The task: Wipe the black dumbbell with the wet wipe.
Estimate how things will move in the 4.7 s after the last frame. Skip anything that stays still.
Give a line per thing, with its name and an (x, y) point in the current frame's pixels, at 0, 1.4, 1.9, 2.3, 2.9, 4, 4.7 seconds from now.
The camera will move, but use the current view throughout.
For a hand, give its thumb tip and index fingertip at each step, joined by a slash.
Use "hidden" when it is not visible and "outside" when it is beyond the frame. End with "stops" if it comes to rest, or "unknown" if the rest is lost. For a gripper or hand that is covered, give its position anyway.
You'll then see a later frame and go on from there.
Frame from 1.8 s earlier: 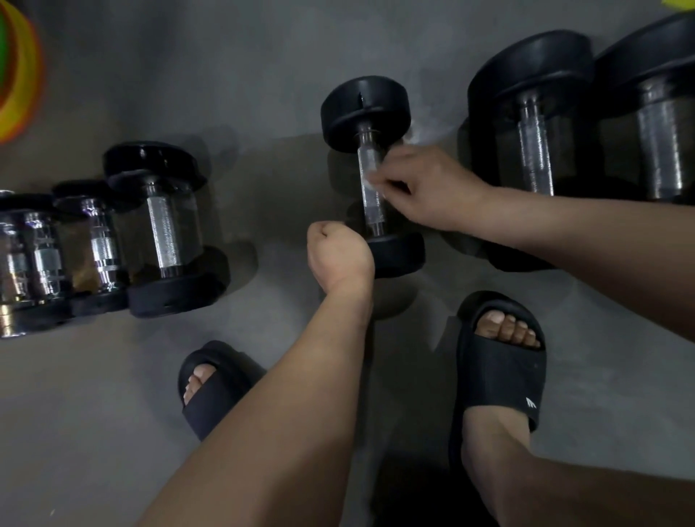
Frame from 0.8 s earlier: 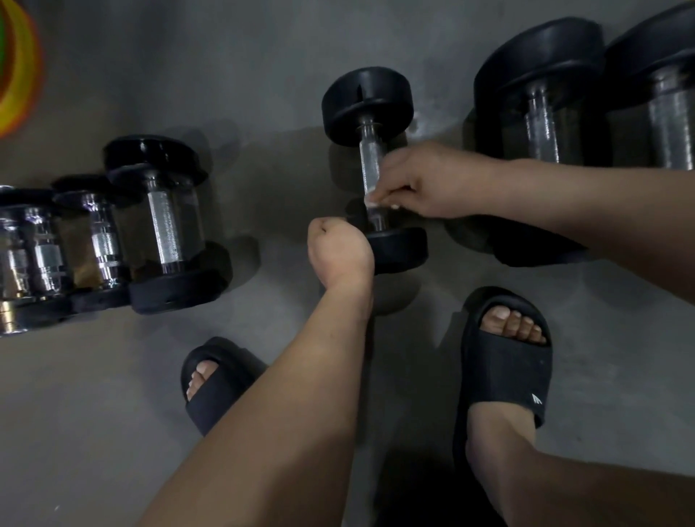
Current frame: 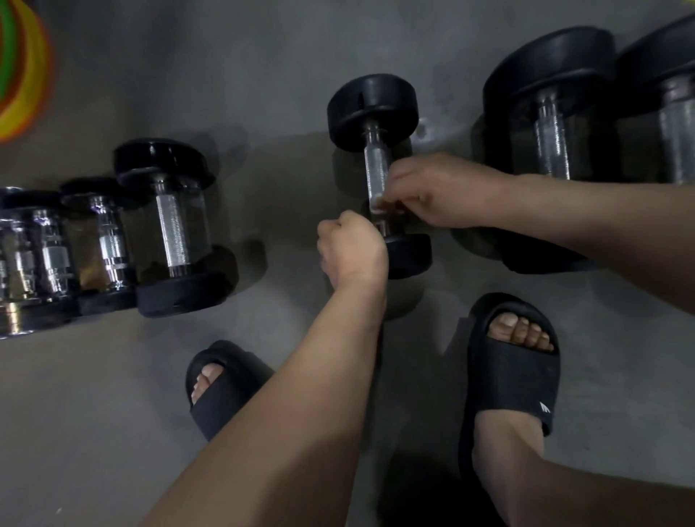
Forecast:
black dumbbell with chrome handle: (378, 178) (368, 181) (370, 180) (367, 181) (362, 182) (353, 183) (350, 185)
crumpled white wet wipe: (377, 204) (368, 157) (363, 145) (366, 164) (361, 143) (354, 220) (352, 226)
left hand: (338, 223)/(341, 226) (325, 228)/(338, 226) (327, 228)/(341, 226) (324, 227)/(338, 227) (321, 225)/(329, 229) (307, 219)/(320, 223) (298, 222)/(310, 227)
right hand: (387, 203)/(373, 207) (368, 162)/(372, 172) (367, 150)/(363, 150) (370, 169)/(374, 178) (366, 143)/(373, 160) (381, 222)/(358, 227) (374, 223)/(351, 229)

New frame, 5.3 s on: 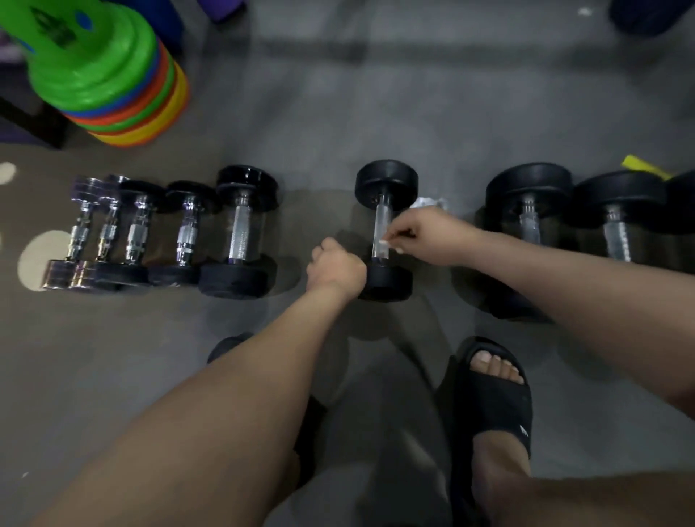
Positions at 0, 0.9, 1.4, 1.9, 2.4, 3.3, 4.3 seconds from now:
crumpled white wet wipe: (386, 243) (384, 137) (384, 218) (395, 212) (385, 213) (383, 204) (385, 212)
left hand: (343, 255)/(335, 252) (371, 138)/(366, 140) (370, 216)/(369, 213) (343, 247)/(350, 248) (366, 276)/(358, 260) stops
right hand: (394, 243)/(386, 242) (392, 134)/(388, 124) (390, 213)/(396, 206) (393, 205)/(393, 207) (380, 216)/(384, 211) (386, 204)/(387, 212) (386, 210)/(387, 214)

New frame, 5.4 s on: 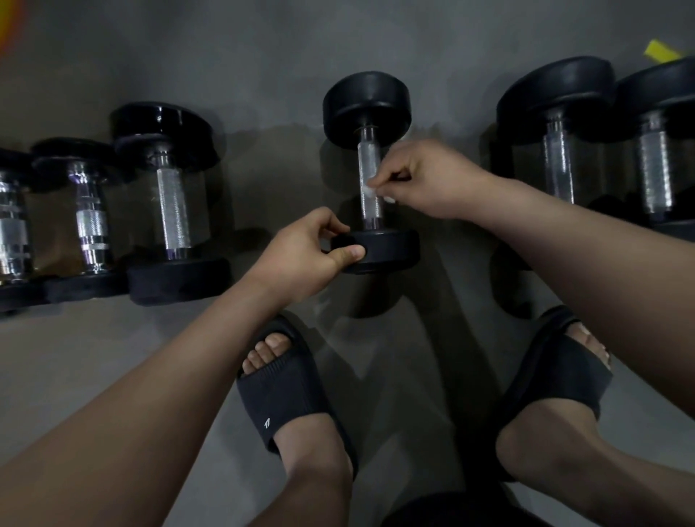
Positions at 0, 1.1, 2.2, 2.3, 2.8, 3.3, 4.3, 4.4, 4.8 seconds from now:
black dumbbell with chrome handle: (370, 176) (359, 176) (346, 177) (346, 177) (347, 177) (347, 177) (322, 179) stops
crumpled white wet wipe: (375, 190) (364, 205) (343, 210) (340, 175) (345, 146) (339, 151) (321, 159) (320, 148) (317, 143)
left hand: (359, 247)/(345, 232) (349, 247)/(330, 236) (339, 228)/(314, 240) (341, 228)/(314, 238) (344, 228)/(316, 240) (345, 230)/(315, 240) (292, 241)/(300, 235) (292, 239)/(298, 236) (330, 289)/(293, 243)
right hand: (376, 192)/(370, 187) (367, 207)/(359, 202) (346, 210)/(340, 207) (339, 174)/(336, 171) (345, 146)/(340, 150) (345, 149)/(338, 152) (331, 161)/(325, 163) (327, 151)/(325, 160) (323, 145)/(320, 153)

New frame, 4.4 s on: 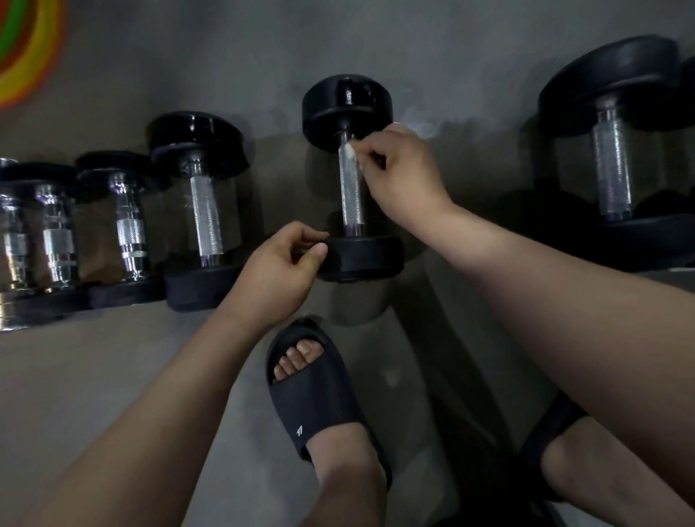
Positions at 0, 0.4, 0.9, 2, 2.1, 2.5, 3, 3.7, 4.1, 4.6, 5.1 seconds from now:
black dumbbell with chrome handle: (351, 181) (347, 180) (350, 181) (336, 186) (334, 187) (331, 187) (315, 191) (329, 189) (327, 189) (316, 190) (303, 192)
crumpled white wet wipe: (351, 150) (348, 145) (351, 146) (329, 155) (328, 185) (329, 170) (311, 186) (328, 199) (330, 207) (322, 231) (309, 207)
left hand: (324, 245)/(330, 241) (363, 295)/(325, 249) (364, 286)/(332, 251) (335, 291)/(304, 256) (338, 292)/(301, 258) (344, 271)/(304, 254) (314, 276)/(292, 243) (348, 275)/(311, 245) (345, 272)/(307, 247) (322, 251)/(289, 253) (310, 259)/(271, 260)
right hand: (358, 153)/(355, 162) (354, 147)/(350, 155) (354, 143)/(348, 146) (336, 156)/(328, 154) (332, 184)/(328, 182) (339, 174)/(332, 172) (322, 188)/(312, 185) (339, 198)/(324, 196) (347, 209)/(332, 209) (341, 229)/(327, 232) (319, 208)/(308, 205)

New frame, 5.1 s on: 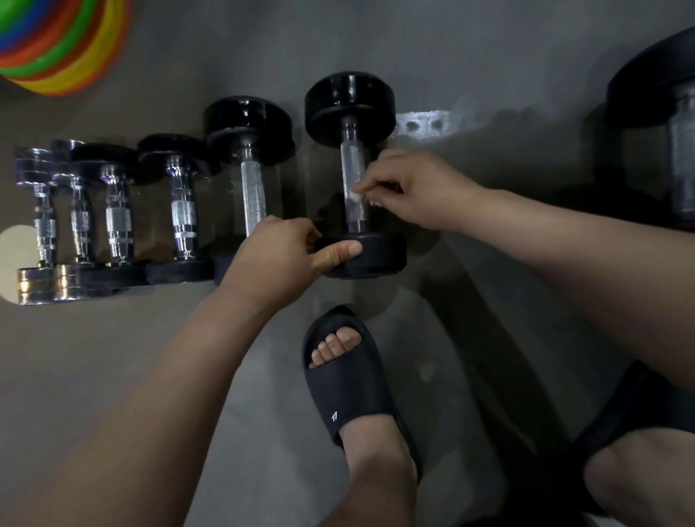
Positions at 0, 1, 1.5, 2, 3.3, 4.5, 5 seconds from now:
black dumbbell with chrome handle: (354, 178) (348, 179) (343, 179) stops
crumpled white wet wipe: (357, 195) (346, 166) (342, 148) (339, 154) (336, 200) (332, 192) (330, 140)
left hand: (361, 245)/(316, 246) (345, 241)/(309, 254) (331, 246)/(311, 235) (322, 247)/(322, 232) stops
right hand: (368, 196)/(356, 193) (355, 166)/(345, 161) (350, 149)/(342, 149) (347, 155)/(339, 161) (344, 202)/(334, 200) (335, 190)/(345, 204) (336, 136)/(347, 166)

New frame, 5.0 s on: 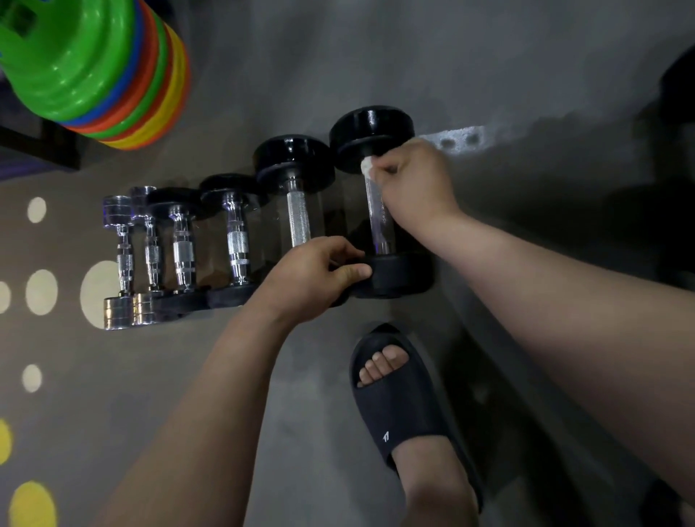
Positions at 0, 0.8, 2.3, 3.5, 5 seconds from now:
crumpled white wet wipe: (368, 166) (374, 199) (366, 165) (366, 196) (380, 219)
left hand: (366, 265)/(361, 254) (372, 199)/(364, 193) (367, 166)/(362, 172) (376, 194)/(371, 214) (387, 210)/(379, 224)
right hand: (374, 162)/(386, 189) (389, 205)/(385, 198) (419, 234)/(416, 250) (419, 231)/(414, 245) (424, 232)/(422, 246)

